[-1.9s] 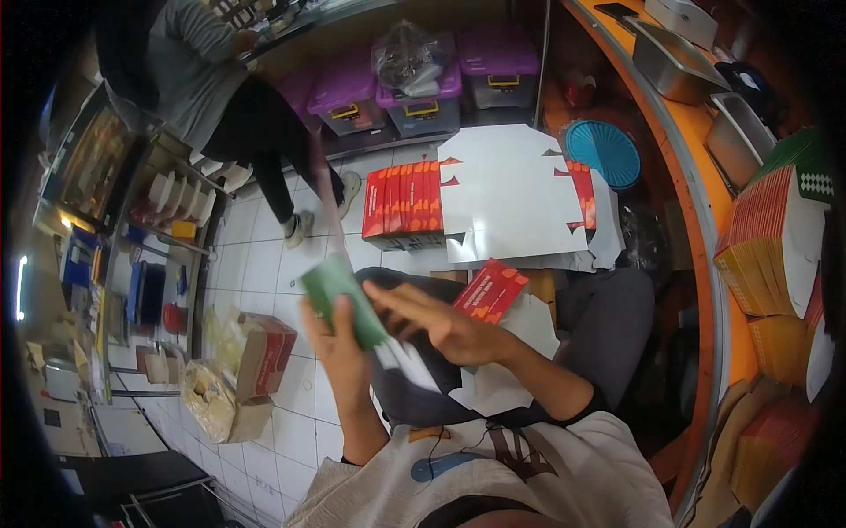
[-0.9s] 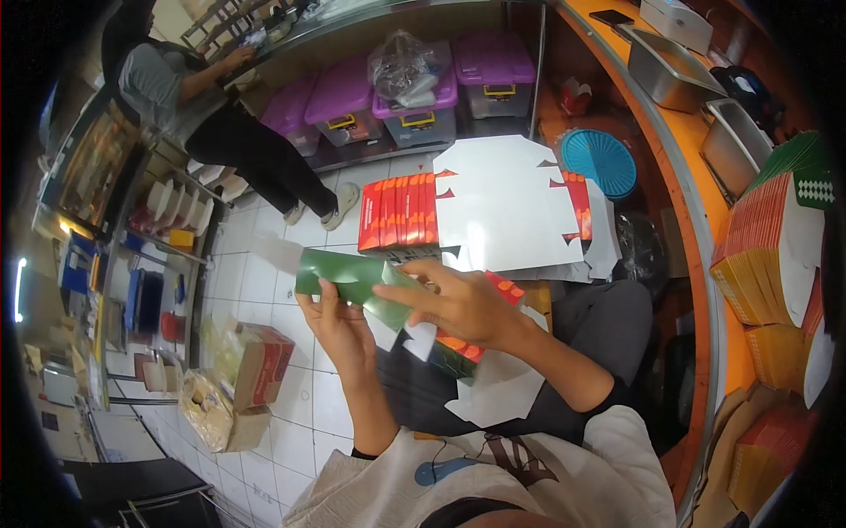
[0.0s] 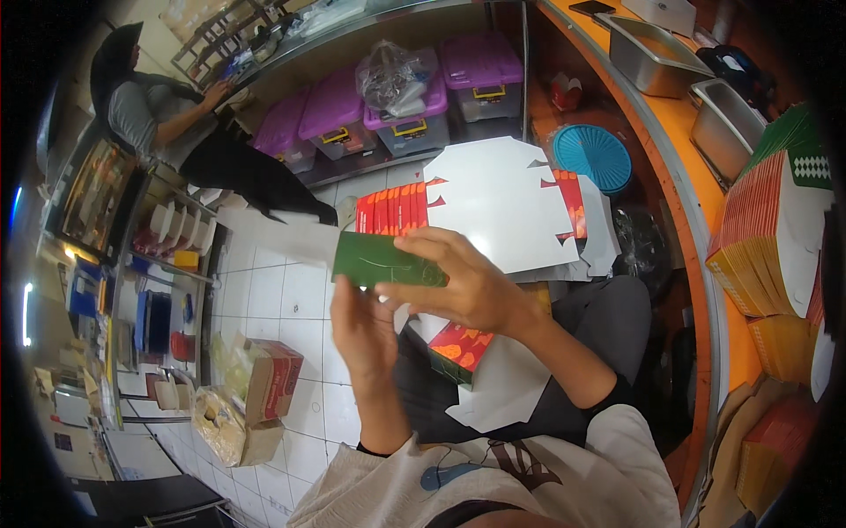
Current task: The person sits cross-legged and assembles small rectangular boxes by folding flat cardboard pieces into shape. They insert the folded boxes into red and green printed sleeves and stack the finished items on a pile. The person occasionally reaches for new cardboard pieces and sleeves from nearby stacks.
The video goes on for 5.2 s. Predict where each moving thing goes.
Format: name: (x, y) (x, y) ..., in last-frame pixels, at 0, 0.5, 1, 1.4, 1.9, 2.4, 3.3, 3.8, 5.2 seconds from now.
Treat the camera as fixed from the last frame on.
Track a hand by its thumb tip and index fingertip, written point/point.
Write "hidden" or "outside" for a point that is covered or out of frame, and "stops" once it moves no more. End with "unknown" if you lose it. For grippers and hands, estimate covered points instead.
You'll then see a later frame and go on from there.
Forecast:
red and green cardboard box: (360, 255) (357, 254) (396, 233) (394, 243) (413, 295) (419, 303) (449, 226) (456, 261) (408, 303)
red and green cardboard box: (489, 359) (489, 359) (489, 359) (489, 359) (489, 359) (489, 359) (489, 359) (489, 359) (336, 330)
left hand: (331, 277)/(357, 248) (310, 291)/(316, 308) (399, 287)/(384, 274) (411, 314)/(424, 298) (417, 299)/(433, 296) (411, 294)/(406, 269) (435, 308)/(422, 279) (396, 345)/(356, 254) (334, 346)/(332, 331)
right hand: (417, 305)/(387, 289) (432, 310)/(441, 303) (444, 271)/(434, 276) (470, 211)/(442, 161) (426, 281)/(432, 247) (429, 281)/(437, 264) (433, 291)/(473, 301) (555, 307)/(538, 269) (426, 347)/(427, 335)

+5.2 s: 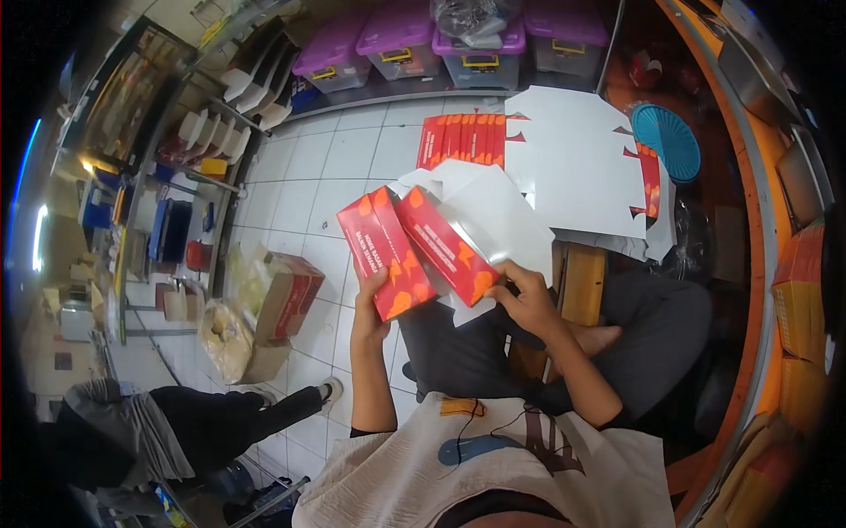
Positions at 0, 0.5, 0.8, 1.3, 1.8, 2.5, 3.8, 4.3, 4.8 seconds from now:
red and green cardboard box: (469, 238) (466, 235) (460, 232) (465, 235) (445, 224) (465, 145) (470, 137) stops
red and green cardboard box: (387, 253) (392, 254) (388, 258) (392, 258) (361, 239) (407, 126) stops
red and green cardboard box: (568, 161) (568, 161) (568, 161) (568, 161) (568, 161) (579, 165) (654, 129) (623, 121) (487, 151)
left hand: (380, 272)/(376, 254) (399, 270)/(403, 261) (394, 268)/(402, 259) (402, 270)/(414, 261) (359, 262)/(375, 246) (396, 124)/(410, 127) (574, 196)/(542, 165) (541, 207)/(540, 171) (407, 245)/(394, 227)
right hand: (487, 290)/(489, 276) (456, 286)/(461, 266) (479, 286)/(478, 262) (475, 290)/(472, 283) (615, 194)/(619, 184) (620, 195)/(650, 192) (709, 175)/(717, 162) (660, 205)/(661, 193) (508, 267)/(511, 262)

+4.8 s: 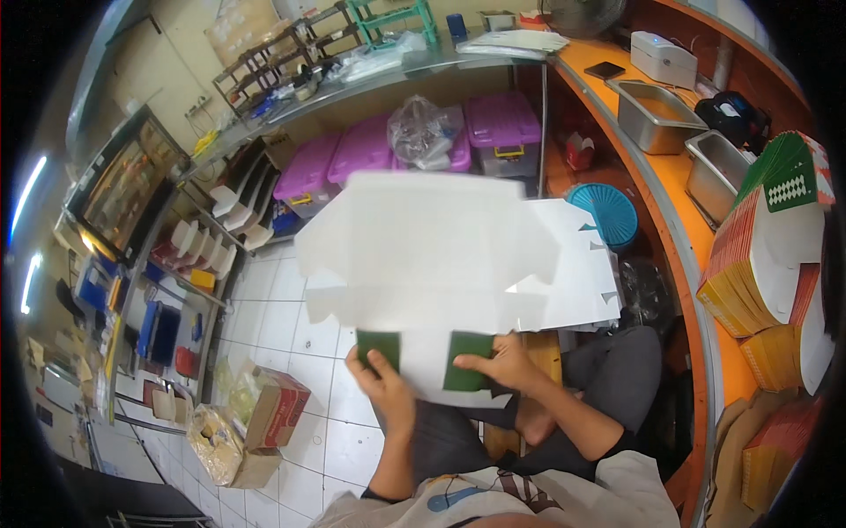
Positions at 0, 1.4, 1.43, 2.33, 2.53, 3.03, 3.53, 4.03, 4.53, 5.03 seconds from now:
red and green cardboard box: (430, 271) (324, 381) (318, 382) (330, 352) (337, 349) (368, 366) (383, 370) (374, 361) (373, 360) (364, 366)
left hand: (372, 353)/(361, 340) (308, 384)/(318, 374) (305, 386)/(315, 376) (340, 371)/(352, 358) (334, 370)/(358, 352) (301, 365)/(332, 360) (379, 377)/(382, 384) (360, 372)/(359, 363) (369, 367)/(365, 373) (347, 379)/(337, 350)
right hand: (457, 361)/(462, 358) (376, 414)/(348, 399) (374, 417)/(345, 399) (369, 396)/(358, 365) (376, 387)/(354, 364) (429, 387)/(413, 396) (434, 393)/(430, 393) (438, 372)/(412, 376) (414, 386)/(410, 380) (438, 367)/(402, 367)

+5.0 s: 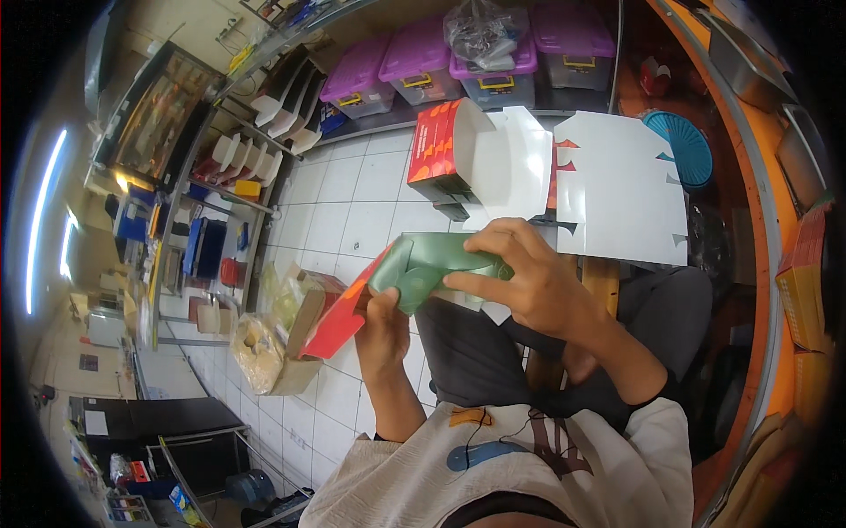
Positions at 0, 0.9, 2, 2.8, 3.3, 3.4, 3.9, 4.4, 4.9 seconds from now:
red and green cardboard box: (412, 275) (405, 264) (430, 246) (431, 252) (427, 258) (428, 280) (437, 319) (439, 309) (430, 302)
left hand: (391, 290)/(383, 256) (408, 279)/(410, 253) (354, 256)/(387, 244) (424, 259)/(430, 247) (408, 261)/(417, 240) (415, 272)/(409, 243) (459, 361)/(455, 357) (470, 339)/(472, 341) (462, 328)/(467, 296)
right hand: (496, 285)/(456, 282) (477, 291)/(439, 287) (505, 293)/(506, 287) (477, 296)/(462, 288) (460, 291)/(449, 281) (453, 280)/(444, 272) (464, 261)/(448, 255) (498, 332)/(502, 319) (496, 318)/(500, 310)

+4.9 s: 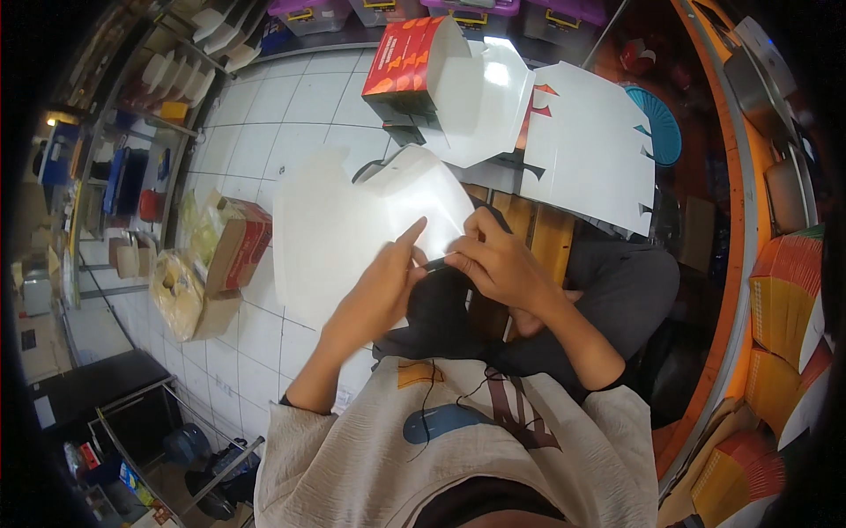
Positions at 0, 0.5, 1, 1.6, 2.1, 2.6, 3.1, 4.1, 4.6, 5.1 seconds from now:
red and green cardboard box: (377, 238) (414, 237) (460, 240) (461, 280) (460, 285) (472, 285) (482, 293) (507, 80) (489, 85) (488, 84)
left hand: (414, 270)/(423, 233) (372, 259)/(355, 231) (431, 288)/(424, 264) (430, 312)/(428, 293) (439, 310)/(425, 290) (450, 337)/(443, 311) (371, 321)/(406, 265) (431, 55)/(423, 33) (445, 69)/(437, 42) (447, 66)/(432, 43)
right hand: (455, 261)/(459, 253) (484, 256)/(502, 270) (483, 290)/(510, 308) (462, 327)/(484, 340) (471, 321)/(493, 331) (465, 323)/(481, 335) (538, 373)/(543, 333) (494, 124)/(505, 115) (459, 113)/(474, 122) (458, 119)/(466, 127)

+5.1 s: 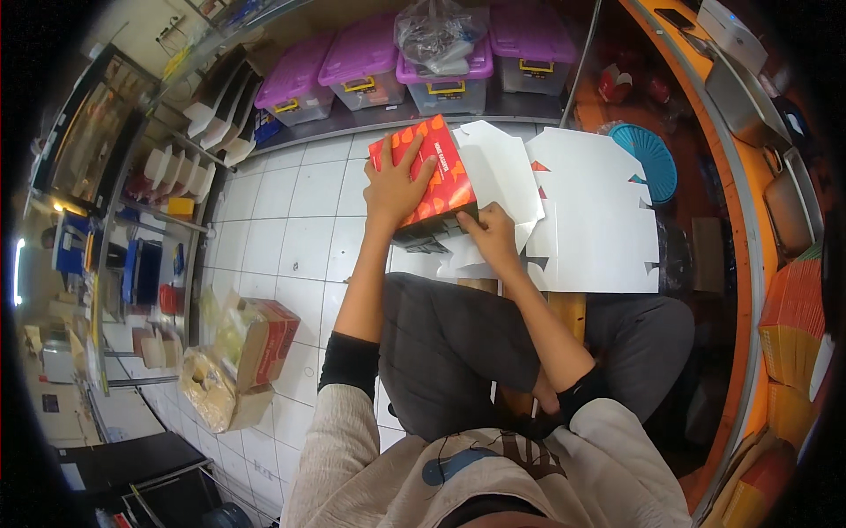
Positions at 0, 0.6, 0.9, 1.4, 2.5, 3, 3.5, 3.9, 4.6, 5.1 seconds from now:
red and green cardboard box: (592, 211) (592, 211) (602, 212) (608, 213) (582, 188) (473, 309) (345, 350) (312, 388) (369, 361) (389, 376)
left hand: (435, 164)/(416, 138) (446, 166)/(423, 135) (444, 159)/(421, 121) (430, 154)/(407, 119) (577, 252)/(578, 254) (455, 379)/(451, 363) (357, 384)/(325, 379) (305, 371)/(312, 364) (344, 350)/(356, 327) (275, 366)/(329, 332)
right hand: (456, 217)/(465, 221) (469, 208)/(471, 208) (530, 251)/(562, 216) (550, 256)/(580, 224) (630, 261)/(647, 241) (536, 293)/(543, 266) (390, 382)/(403, 377) (376, 423)/(342, 388) (434, 377)/(399, 350) (448, 383)/(422, 390)

